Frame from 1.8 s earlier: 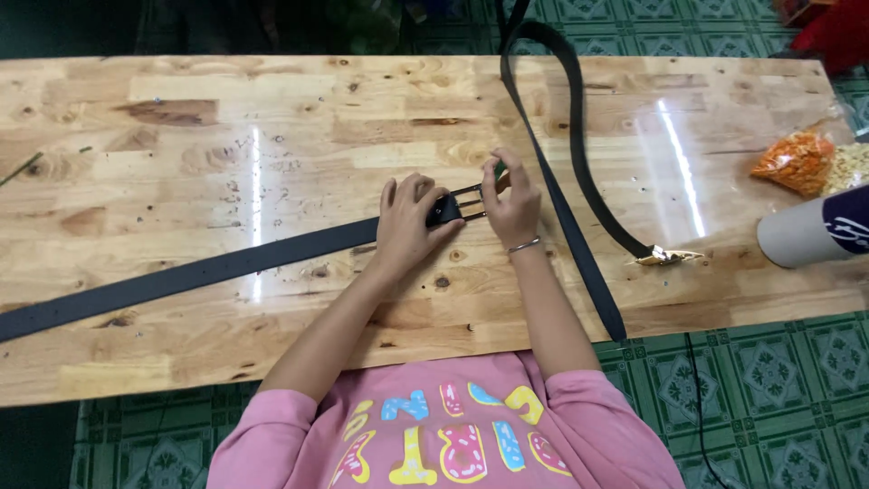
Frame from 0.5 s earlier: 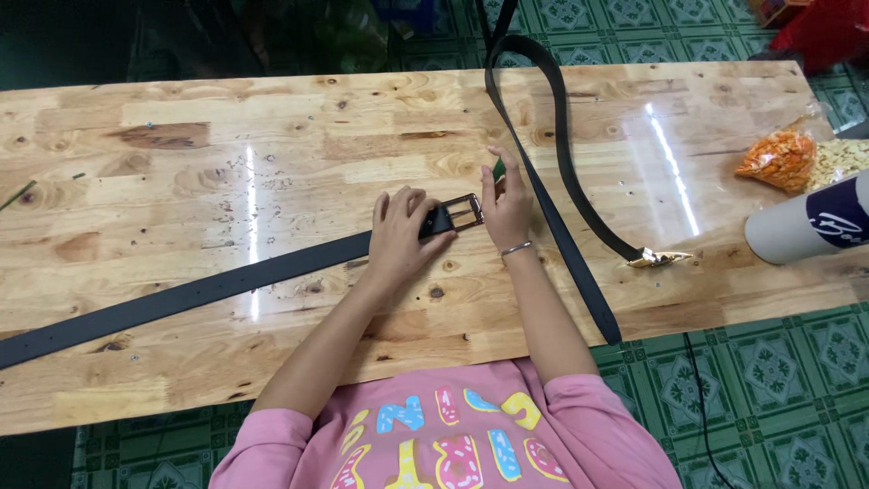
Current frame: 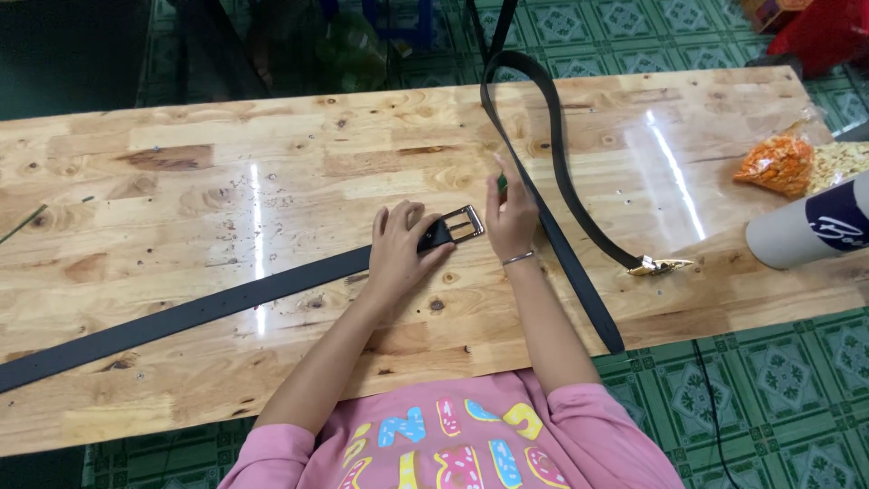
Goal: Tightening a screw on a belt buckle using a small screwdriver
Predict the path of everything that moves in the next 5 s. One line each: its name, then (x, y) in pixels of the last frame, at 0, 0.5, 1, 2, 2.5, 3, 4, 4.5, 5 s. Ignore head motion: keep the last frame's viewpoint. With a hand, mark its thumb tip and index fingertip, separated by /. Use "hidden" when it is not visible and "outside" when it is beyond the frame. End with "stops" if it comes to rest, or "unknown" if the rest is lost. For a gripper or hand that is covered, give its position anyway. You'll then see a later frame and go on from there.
small green-handled screwdriver: (501, 186) (480, 197) (477, 196) (479, 197) (481, 197) (478, 197) (479, 196) (478, 196) (485, 175)
right hand: (490, 181)/(495, 163) (465, 196)/(480, 189) (473, 197)/(472, 186) (476, 206)/(479, 192) (476, 205)/(478, 192) (476, 206)/(479, 193) (477, 208)/(479, 194) (477, 207)/(478, 194) (490, 182)/(493, 167)

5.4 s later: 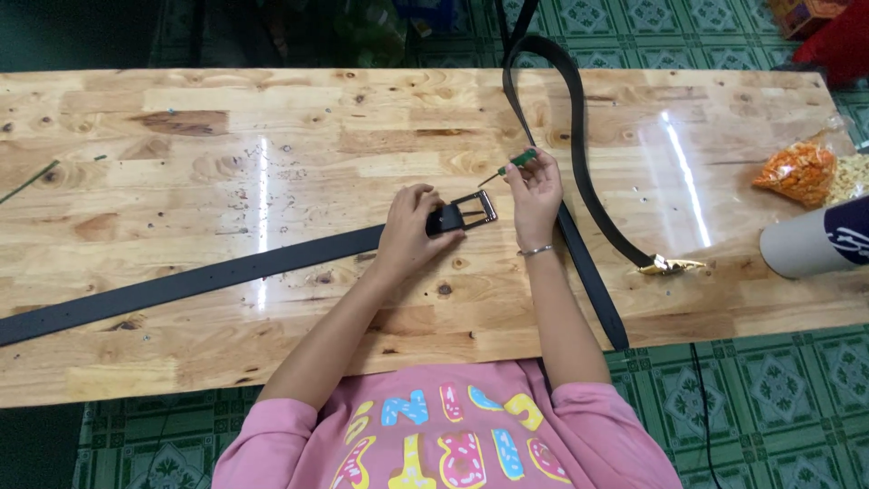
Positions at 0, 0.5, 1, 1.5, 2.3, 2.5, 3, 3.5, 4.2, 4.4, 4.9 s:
left hand: (462, 237)/(442, 205) (464, 236)/(449, 203) (466, 235)/(452, 203) (467, 234)/(453, 203) (469, 234)/(475, 213) stops
right hand: (508, 166)/(528, 148) (502, 167)/(515, 150) (510, 167)/(520, 150) (501, 169)/(515, 155) (508, 168)/(522, 154) (507, 167)/(522, 153) (507, 168)/(523, 156) (504, 169)/(521, 157) (500, 169)/(516, 157) stops

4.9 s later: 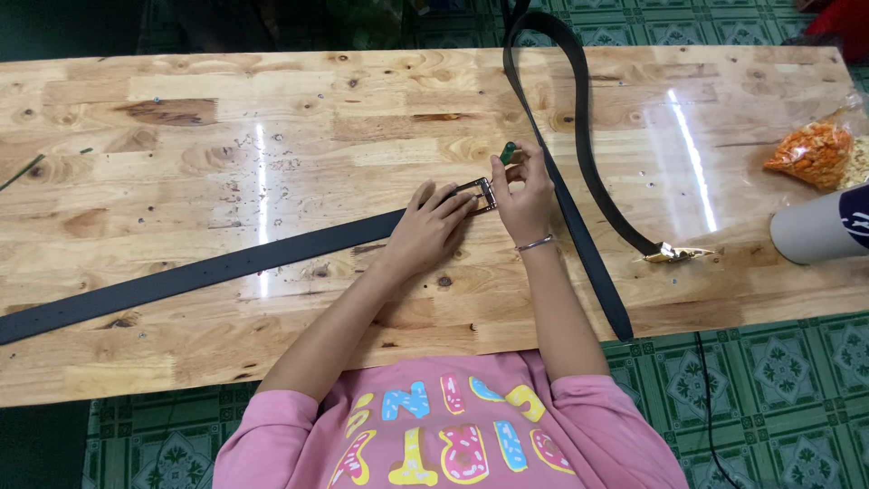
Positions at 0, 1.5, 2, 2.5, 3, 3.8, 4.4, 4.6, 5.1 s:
left hand: (465, 224)/(477, 200) (464, 221)/(457, 185) (466, 219)/(457, 187) (466, 220)/(457, 189) (466, 219)/(458, 190) (467, 221)/(458, 191) (465, 220)/(465, 197) stops
right hand: (495, 159)/(512, 145) (496, 158)/(511, 144) (488, 162)/(501, 148) (494, 159)/(507, 146) (521, 154)/(536, 144) (500, 158)/(514, 147) stops

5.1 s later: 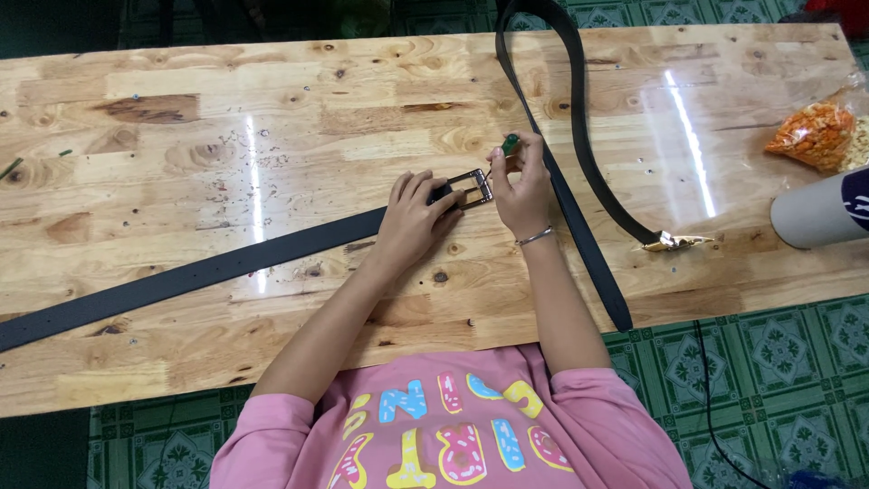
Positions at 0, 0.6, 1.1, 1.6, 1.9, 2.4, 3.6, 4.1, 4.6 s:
small green-handled screwdriver: (504, 152) (502, 151) (488, 158) (491, 155) (485, 150) (498, 145) (495, 148) (483, 153) (437, 246)
left hand: (463, 212)/(463, 192) (463, 212)/(462, 192) (461, 211)/(462, 192) (462, 214)/(463, 193) (461, 213)/(450, 166) (451, 214)/(439, 184) stops
right hand: (501, 148)/(507, 134) (496, 153)/(503, 135) (483, 161)/(490, 145) (483, 158)/(491, 150) (480, 160)/(478, 148) (488, 155)/(488, 145) (486, 159)/(486, 149) (475, 164)/(478, 152) (434, 253)/(418, 249)

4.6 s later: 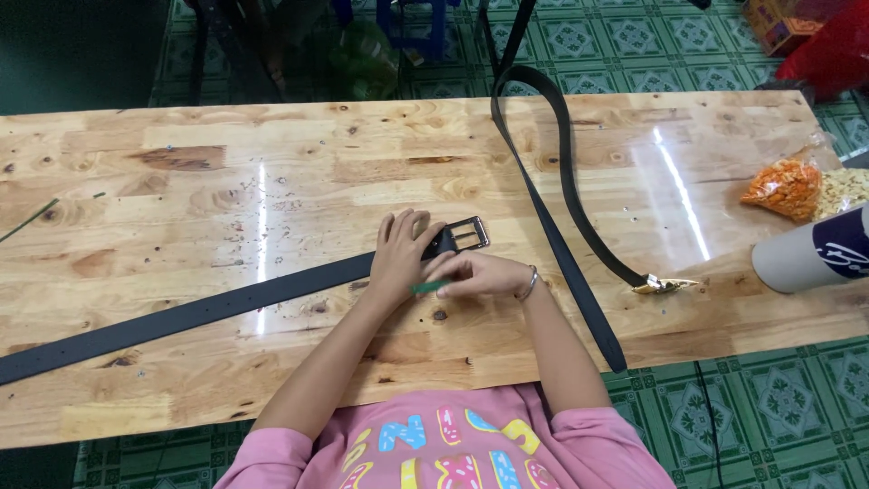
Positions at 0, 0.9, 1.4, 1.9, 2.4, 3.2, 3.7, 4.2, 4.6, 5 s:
small green-handled screwdriver: (437, 284) (401, 287) (418, 248) (478, 204) (474, 213) (459, 226) (446, 231) (445, 232) (442, 229) (439, 229)
right hand: (435, 291)/(420, 287) (403, 296)/(386, 298) (420, 258)/(407, 252) (464, 206)/(462, 203) (466, 208)/(491, 182) (460, 217)/(460, 206) (454, 221)/(447, 202) (441, 225)/(451, 221) (440, 215)/(449, 210) (439, 213)/(447, 213)

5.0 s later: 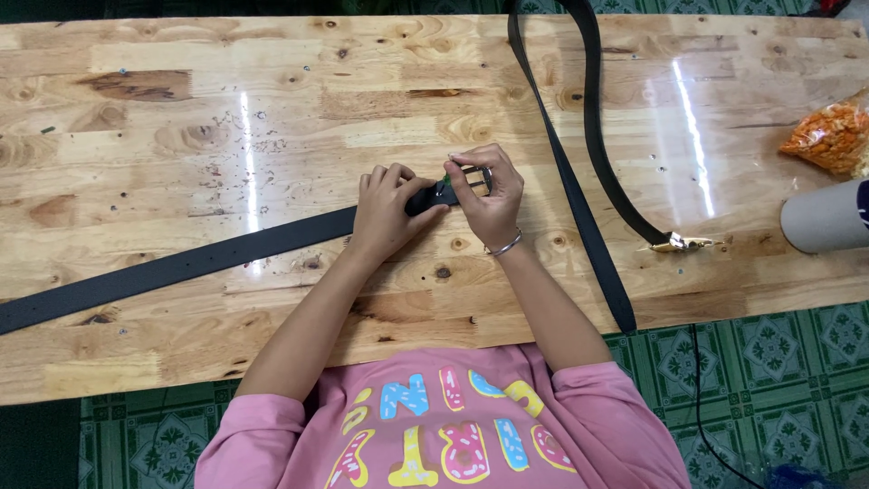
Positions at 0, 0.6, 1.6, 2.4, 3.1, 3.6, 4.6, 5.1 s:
small green-handled screwdriver: (445, 179) (442, 178) (445, 173) (449, 172) (453, 167) (459, 168) (448, 168) (439, 173)
right hand: (446, 161)/(455, 160) (445, 163)/(444, 157) (453, 163)/(446, 149) (459, 165)/(451, 145) (466, 160)/(459, 134) (461, 161)/(471, 141) (457, 163)/(447, 142) (446, 169)/(433, 150)

